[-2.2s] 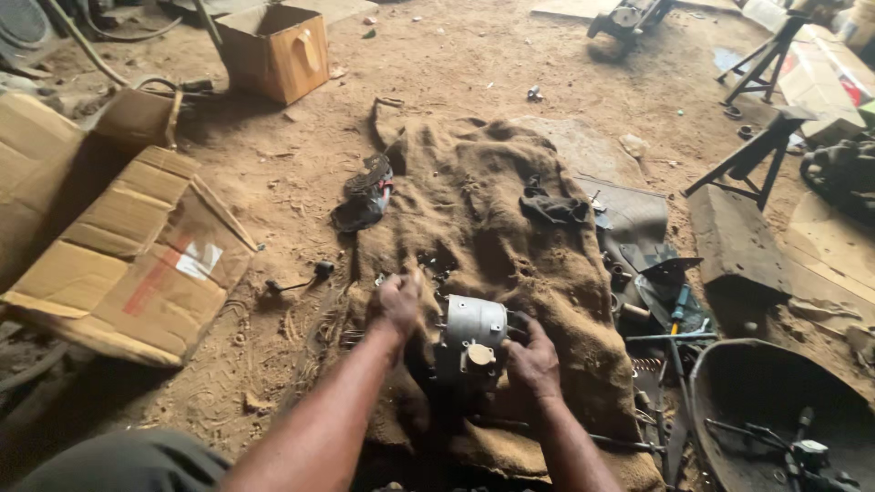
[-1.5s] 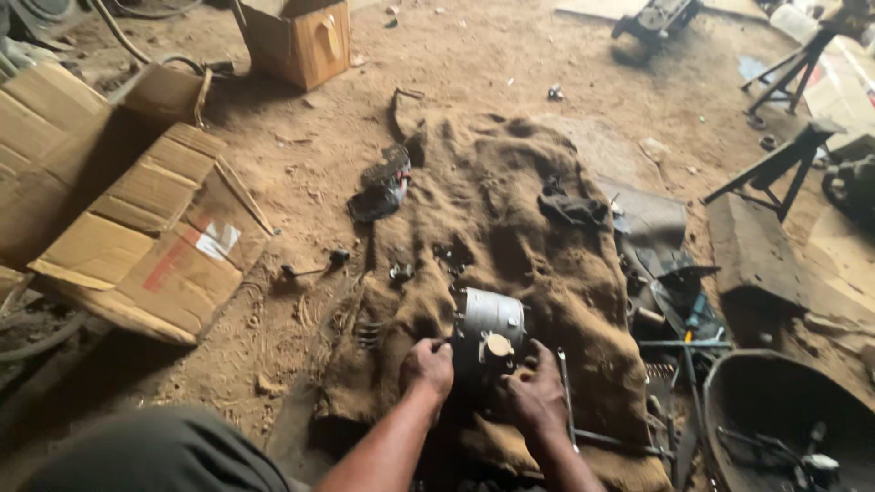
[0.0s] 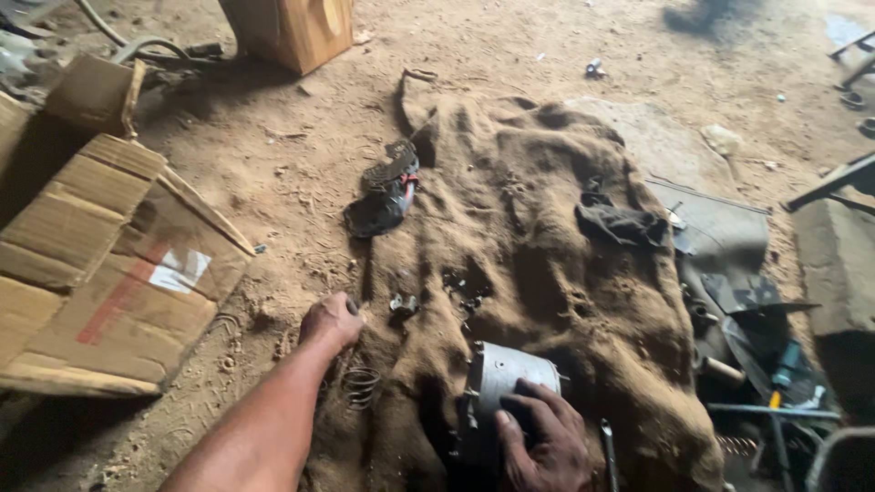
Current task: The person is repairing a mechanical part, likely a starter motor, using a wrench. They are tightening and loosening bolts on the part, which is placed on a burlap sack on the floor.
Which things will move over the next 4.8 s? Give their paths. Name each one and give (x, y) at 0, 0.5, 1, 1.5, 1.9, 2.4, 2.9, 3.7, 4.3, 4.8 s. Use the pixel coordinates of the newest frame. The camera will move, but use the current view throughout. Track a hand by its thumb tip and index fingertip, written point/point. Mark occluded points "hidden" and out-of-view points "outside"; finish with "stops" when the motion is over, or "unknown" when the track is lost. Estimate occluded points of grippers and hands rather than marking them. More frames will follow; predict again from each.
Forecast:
silver starter motor: (506, 407) (513, 391) (508, 395) (506, 384) (506, 388) (504, 387) (510, 398) outside stops
dark link rod with ring ends: (312, 317) (312, 317) (312, 317) (312, 317) (312, 317) (324, 313) (338, 310) (591, 485) outside (610, 489)
small metal bushing: (402, 303) (413, 302) (380, 288) (394, 295) hidden hidden hidden hidden hidden hidden
left hand: (359, 314)/(346, 306) (402, 308)/(404, 293) (376, 286)/(382, 289) (387, 307)/(390, 291) (375, 303)/(374, 311) (361, 300)/(357, 304) (348, 301)/(344, 305) (515, 303)/(514, 314) (548, 365)/(553, 374) (559, 391)/(557, 390)
right hand: (504, 415)/(509, 396) (506, 411)/(511, 392) (502, 413)/(508, 393) (504, 402)/(512, 387) (503, 403)/(511, 390) (505, 404)/(514, 391) (508, 409)/(515, 396) (565, 366)/(539, 337) (591, 434)/(584, 379) (572, 428)/(569, 372)

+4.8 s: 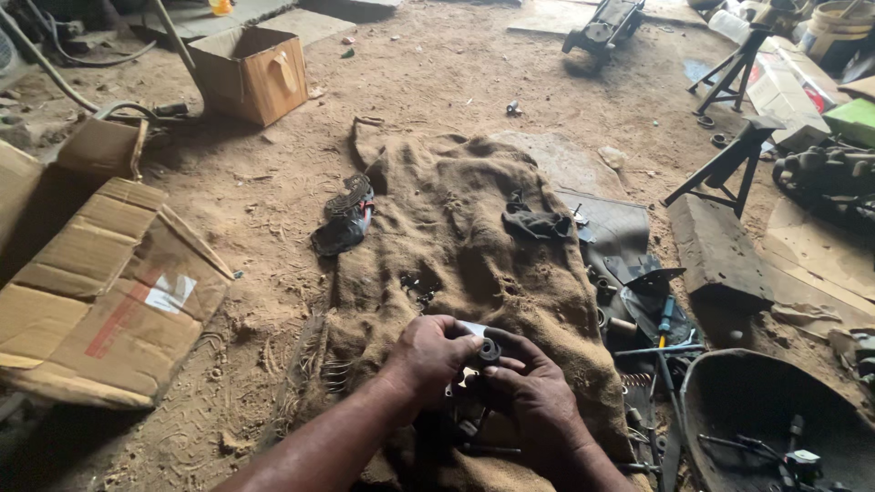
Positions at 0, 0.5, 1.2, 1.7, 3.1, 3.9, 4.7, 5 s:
dark link rod with ring ends: (481, 355) (477, 360) (469, 369) (469, 360) (478, 351) (464, 362) stops
left hand: (475, 342)/(476, 344) (473, 327)/(475, 342) (452, 326)/(462, 342) (457, 342)/(468, 320) (463, 353)/(477, 311) (472, 347)/(487, 321) (465, 362)/(487, 301) (469, 367)/(473, 343)
right hand: (488, 369)/(485, 332) (499, 351)/(486, 341) (498, 357)/(490, 348) (493, 357)/(486, 349) (504, 353)/(486, 354) (492, 354)/(475, 349) (485, 360)/(472, 341) (481, 365)/(475, 344)

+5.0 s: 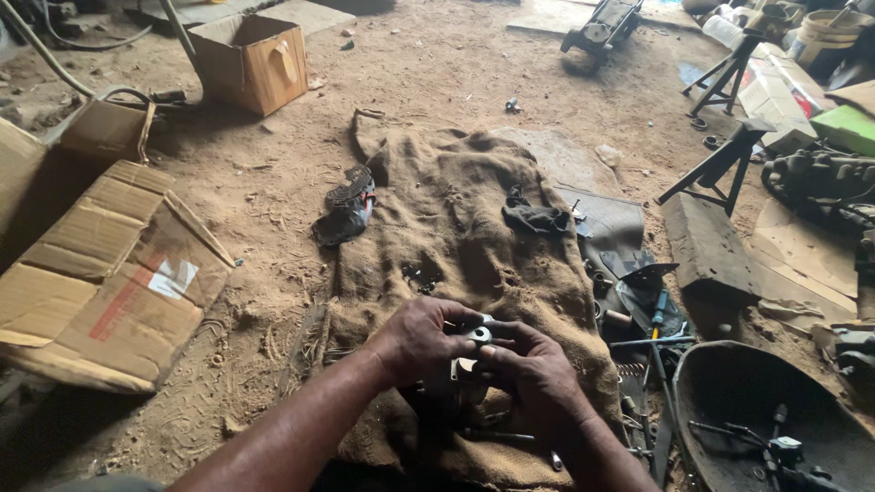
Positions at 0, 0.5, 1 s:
dark link rod with ring ends: (476, 342) (482, 335) (480, 359)
left hand: (475, 348)/(478, 327) (491, 343)/(496, 333) (464, 358)/(471, 353)
right hand: (487, 346)/(479, 327) (505, 329)/(507, 293) (479, 374)/(482, 349)

